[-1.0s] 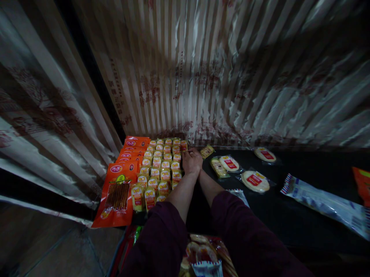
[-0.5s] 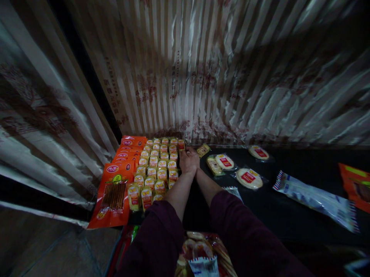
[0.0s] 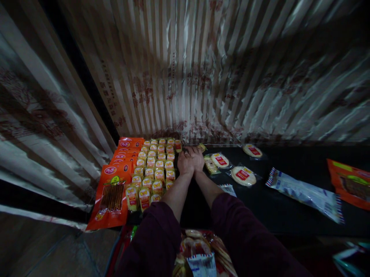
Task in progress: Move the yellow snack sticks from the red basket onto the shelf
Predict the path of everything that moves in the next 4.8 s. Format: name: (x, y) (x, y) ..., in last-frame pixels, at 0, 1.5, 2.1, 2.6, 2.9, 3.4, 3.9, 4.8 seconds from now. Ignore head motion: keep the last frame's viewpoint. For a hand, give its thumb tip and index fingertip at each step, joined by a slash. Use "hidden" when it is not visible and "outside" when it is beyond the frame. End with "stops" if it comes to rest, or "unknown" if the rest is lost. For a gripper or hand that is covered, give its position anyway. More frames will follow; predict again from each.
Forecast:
yellow snack pack with red label: (201, 148) (193, 176) (191, 193) (190, 194) (191, 196) (189, 198) (187, 203) (187, 202)
left hand: (186, 155)/(188, 153) (192, 191)/(196, 185) (198, 222)/(194, 208) (194, 226)/(192, 210) (192, 223)/(193, 212) (194, 221)/(196, 219) (185, 226)/(190, 228) (185, 227)/(190, 229)
right hand: (188, 153)/(185, 149) (196, 188)/(196, 180) (198, 210)/(199, 205) (199, 218)/(198, 207) (198, 220)/(198, 209) (200, 229)/(195, 215) (200, 236)/(196, 219) (201, 237)/(196, 217)

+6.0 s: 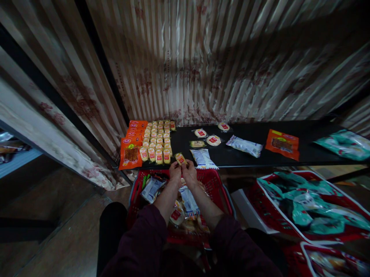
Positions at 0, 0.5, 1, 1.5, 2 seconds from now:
yellow snack pack with red label: (180, 159) (182, 156) (183, 153) (181, 146) (181, 144)
left hand: (182, 165)/(179, 161) (181, 164)/(180, 158) (180, 160)/(181, 156) (180, 152)/(181, 149) (180, 149)/(182, 149)
right hand: (184, 163)/(185, 160) (185, 161)/(184, 159) (185, 159)/(185, 155) (184, 152)/(184, 151) (183, 150)/(183, 148)

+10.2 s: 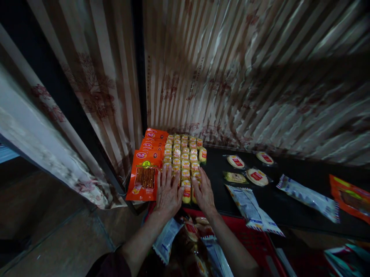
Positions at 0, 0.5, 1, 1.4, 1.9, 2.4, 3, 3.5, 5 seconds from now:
yellow snack pack with red label: (202, 155) (202, 155) (202, 153) (205, 155) (204, 146) (202, 146) (200, 145) (200, 144) (202, 153)
left hand: (181, 187)/(179, 171) (188, 192)/(187, 174) stops
right hand: (194, 178)/(197, 168) (208, 165)/(211, 158) (201, 153)/(209, 148) (202, 156)/(209, 150) (205, 145)/(210, 142) (203, 144)/(206, 142) (200, 144)/(205, 141) (200, 143)/(204, 141) (205, 176)/(207, 166)

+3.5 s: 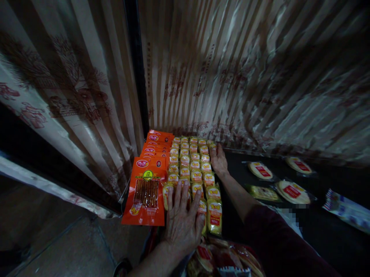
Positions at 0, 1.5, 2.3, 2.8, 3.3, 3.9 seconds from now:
yellow snack pack with red label: (212, 148) (217, 161) stops
left hand: (201, 214)/(202, 191) (196, 212)/(192, 189) (196, 211)/(194, 190) (205, 230)/(207, 206) outside outside
right hand: (214, 147)/(218, 144) (226, 198)/(226, 181) (211, 201)/(212, 184) (217, 217)/(221, 196) outside/(219, 259) outside

